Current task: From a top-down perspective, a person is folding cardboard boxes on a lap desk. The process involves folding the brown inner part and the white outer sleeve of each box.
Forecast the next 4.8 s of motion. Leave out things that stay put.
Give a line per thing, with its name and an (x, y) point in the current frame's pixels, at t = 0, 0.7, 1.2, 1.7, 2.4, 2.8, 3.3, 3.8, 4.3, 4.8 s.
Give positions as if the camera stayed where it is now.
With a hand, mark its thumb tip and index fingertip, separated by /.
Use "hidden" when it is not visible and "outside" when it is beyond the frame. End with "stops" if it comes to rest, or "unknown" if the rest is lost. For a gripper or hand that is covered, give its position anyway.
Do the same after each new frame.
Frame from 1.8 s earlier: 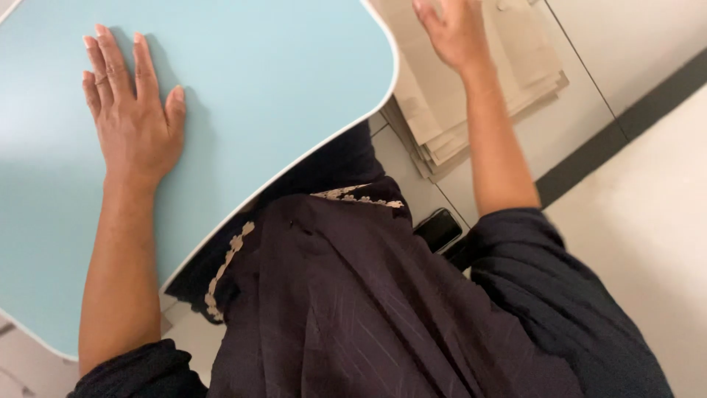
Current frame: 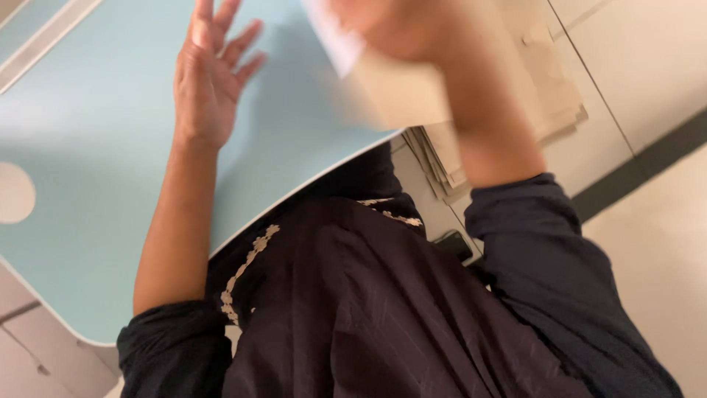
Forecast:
brown and white cardboard box blank: hidden (363, 79) (367, 80) (367, 85) (365, 68) (365, 66) (363, 62) (370, 71) (380, 26) (361, 9)
left hand: (199, 33)/outside (266, 95)/(270, 20) (347, 209)/(360, 136) (336, 208)/(351, 162) (342, 142)/(358, 116) (339, 173)/(327, 115) (287, 204)/(296, 168) (276, 199)/(293, 180) (265, 39)/(260, 28) (350, 71)/(358, 32)

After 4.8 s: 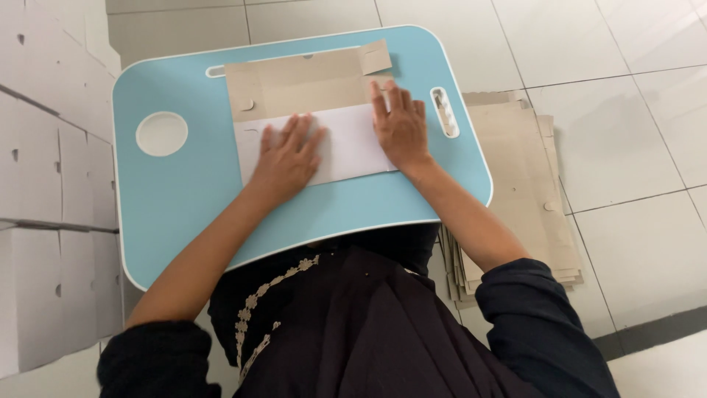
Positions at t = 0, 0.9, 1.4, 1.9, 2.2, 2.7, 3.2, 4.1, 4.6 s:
brown and white cardboard box blank: (317, 116) (316, 114) (319, 128) stops
left hand: (317, 156)/(320, 127) (341, 159)/(341, 122) (327, 147)/(327, 119) (301, 118)/(285, 89) (298, 119)/(283, 89) (298, 119)/(283, 90) (298, 119)/(283, 89) (287, 107)/(273, 79) (288, 109)/(274, 81)
right hand: (377, 109)/(374, 81) (327, 59)/(331, 45) (335, 87)/(347, 90) (319, 103)/(308, 80) (339, 96)/(341, 74) (335, 100)/(341, 75) (339, 98)/(345, 73) (350, 93)/(360, 69) (320, 106)/(323, 78)

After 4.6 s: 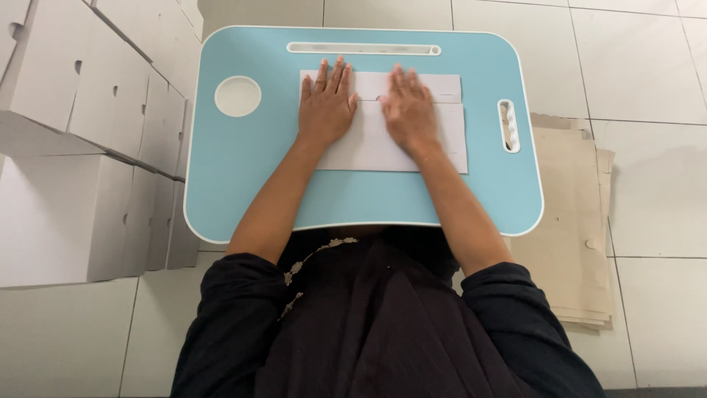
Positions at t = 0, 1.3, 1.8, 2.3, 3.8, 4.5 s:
left hand: (354, 94)/(347, 65) (345, 96)/(344, 67) (333, 97)/(331, 68) (348, 98)/(343, 67) (356, 140)/(340, 102) (367, 98)/(347, 65)
right hand: (386, 96)/(394, 70) (410, 96)/(422, 71) (418, 94)/(431, 70) (403, 92)/(420, 66) (394, 85)/(420, 57) (393, 105)/(414, 70)

